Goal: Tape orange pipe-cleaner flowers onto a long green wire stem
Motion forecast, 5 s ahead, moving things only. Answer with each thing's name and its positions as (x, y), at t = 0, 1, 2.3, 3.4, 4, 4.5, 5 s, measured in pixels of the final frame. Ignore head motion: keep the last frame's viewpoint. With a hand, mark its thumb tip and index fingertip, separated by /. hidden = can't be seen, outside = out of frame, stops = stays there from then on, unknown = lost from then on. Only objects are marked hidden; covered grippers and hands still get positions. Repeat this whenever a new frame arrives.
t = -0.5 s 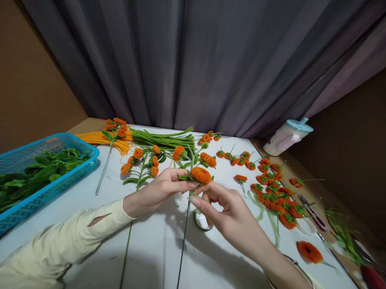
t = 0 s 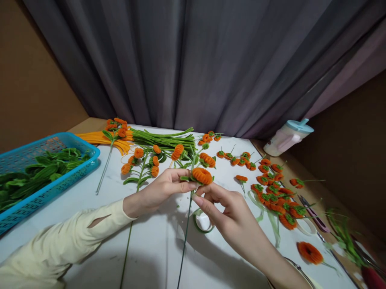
left hand: (199, 184)/(209, 175) (200, 187)/(206, 184) (196, 186)/(207, 181) (198, 192)/(203, 191) (198, 198)/(195, 200) (199, 202)/(194, 207) (201, 190)/(200, 202)

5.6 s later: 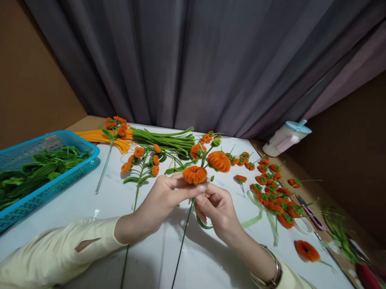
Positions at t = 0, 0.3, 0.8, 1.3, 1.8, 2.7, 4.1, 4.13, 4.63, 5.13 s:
orange flower spray on a long green wire stem: (197, 180) (194, 180) (197, 181) (197, 182) (200, 182) (200, 182) (204, 184) (204, 184) (206, 188) (208, 195)
left hand: (205, 187)/(207, 195) (205, 186)/(209, 188) (209, 189)/(217, 190) (207, 191)/(215, 191) (210, 191)/(212, 204) (203, 188)/(203, 199) (205, 192)/(204, 200) (205, 191)/(203, 199) (207, 199)/(208, 205) (224, 207)/(202, 217)
right hand: (195, 194)/(198, 204) (193, 195)/(196, 205) (197, 202)/(198, 210) (195, 204)/(194, 214) (198, 205)/(191, 212) (195, 199)/(194, 221) (197, 201)/(197, 218) (197, 201)/(195, 217) (202, 209)/(196, 220) (186, 221)/(192, 215)

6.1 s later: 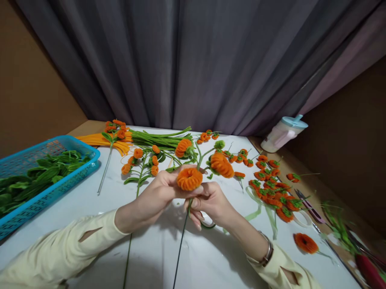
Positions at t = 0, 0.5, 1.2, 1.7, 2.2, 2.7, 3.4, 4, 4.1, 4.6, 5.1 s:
orange flower spray on a long green wire stem: (193, 181) (192, 174) (194, 177) (194, 177) (198, 178) (196, 180) (198, 185) (198, 192) (197, 191) (197, 188) (190, 182)
left hand: (204, 189)/(201, 205) (199, 179)/(203, 194) (199, 183)/(203, 202) (199, 183)/(206, 189) (200, 189)/(212, 174) (195, 181)/(196, 162) (200, 188)/(201, 168) (187, 193)/(201, 178) (188, 190)/(200, 177) (172, 175)/(179, 177) (187, 192)/(192, 186)
right hand: (190, 202)/(185, 208) (188, 192)/(194, 205) (185, 196)/(189, 212) (189, 190)/(204, 214) (194, 190)/(199, 217) (196, 193)/(199, 216) (198, 197)/(200, 218) (198, 199)/(206, 219) (199, 199)/(208, 219) (200, 200)/(214, 223) (193, 193)/(194, 208)

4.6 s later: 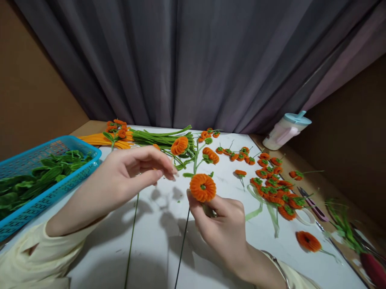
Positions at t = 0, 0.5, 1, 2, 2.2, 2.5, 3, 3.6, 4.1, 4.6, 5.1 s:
orange flower spray on a long green wire stem: (195, 185) (189, 179) (183, 178) (181, 174) (182, 174) (181, 173) (182, 173) (179, 171) (180, 173) stops
small green pipe-cleaner leaf: (212, 174) (212, 174) (212, 174) (212, 174) (210, 174) (208, 176) (199, 184) (196, 182) (188, 181) stops
left hand: (170, 172)/(177, 175) (186, 190)/(191, 184) (183, 189)/(185, 186) (186, 185)/(184, 181) (186, 183)/(186, 180) (184, 182)/(183, 179) (181, 185)/(183, 179) (181, 184)/(182, 180) (181, 183)/(175, 178) (185, 182)/(175, 182) (184, 182)/(183, 181)
right hand: (199, 197)/(212, 220) (193, 190)/(193, 205) (180, 188)/(190, 208) (221, 179)/(213, 180) (215, 175)/(210, 175) (212, 176)/(208, 178) (198, 182)/(198, 188) (201, 180)/(189, 182) (193, 179)/(187, 178) (193, 182)/(184, 183) (191, 185)/(187, 181)

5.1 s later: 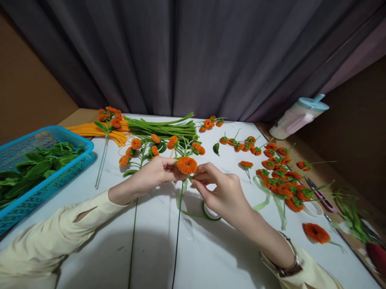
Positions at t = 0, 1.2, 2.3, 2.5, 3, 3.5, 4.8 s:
orange flower spray on a long green wire stem: (185, 169) (182, 170) (187, 172) (186, 171) (189, 172) (190, 173) (193, 178)
small green pipe-cleaner leaf: (191, 177) (190, 177) (194, 180) (194, 181) (197, 180) (199, 181) (199, 187)
left hand: (189, 178)/(187, 176) (186, 177)/(185, 180) (190, 180)/(189, 179) (190, 179)/(190, 180) (190, 179)/(192, 182) (193, 177)/(194, 182) (194, 186)/(191, 191)
right hand: (197, 182)/(192, 178) (184, 188)/(188, 183) (189, 190)/(185, 188) (188, 189)/(185, 188) (188, 188)/(186, 186) (191, 186)/(187, 182) (187, 195)/(195, 196)

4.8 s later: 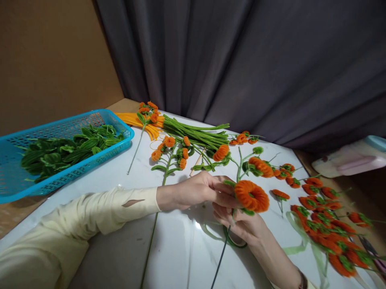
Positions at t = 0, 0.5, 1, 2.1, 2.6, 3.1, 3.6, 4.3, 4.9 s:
orange flower spray on a long green wire stem: (240, 198) (240, 201) (242, 195) (240, 191) (243, 192) (230, 186) (231, 187) (233, 188) (235, 190)
small green pipe-cleaner leaf: (248, 211) (251, 222) (247, 211) (238, 198) (251, 204) (241, 198) (242, 198) (242, 198) hidden
left hand: (250, 211)/(238, 213) (246, 213)/(234, 216) (260, 209)/(258, 218) (237, 193)/(243, 193) (252, 205)/(240, 206) (237, 197)/(231, 199) (241, 200)/(226, 198) (236, 201)/(231, 202) (237, 197)/(237, 199)
right hand: (229, 215)/(231, 217) (226, 220)/(232, 211) (242, 219)/(245, 215) (244, 209)/(241, 213) (245, 217)/(237, 212) (246, 206)/(244, 197) (260, 212)/(238, 202) (240, 220)/(236, 212) (238, 207)/(240, 231)

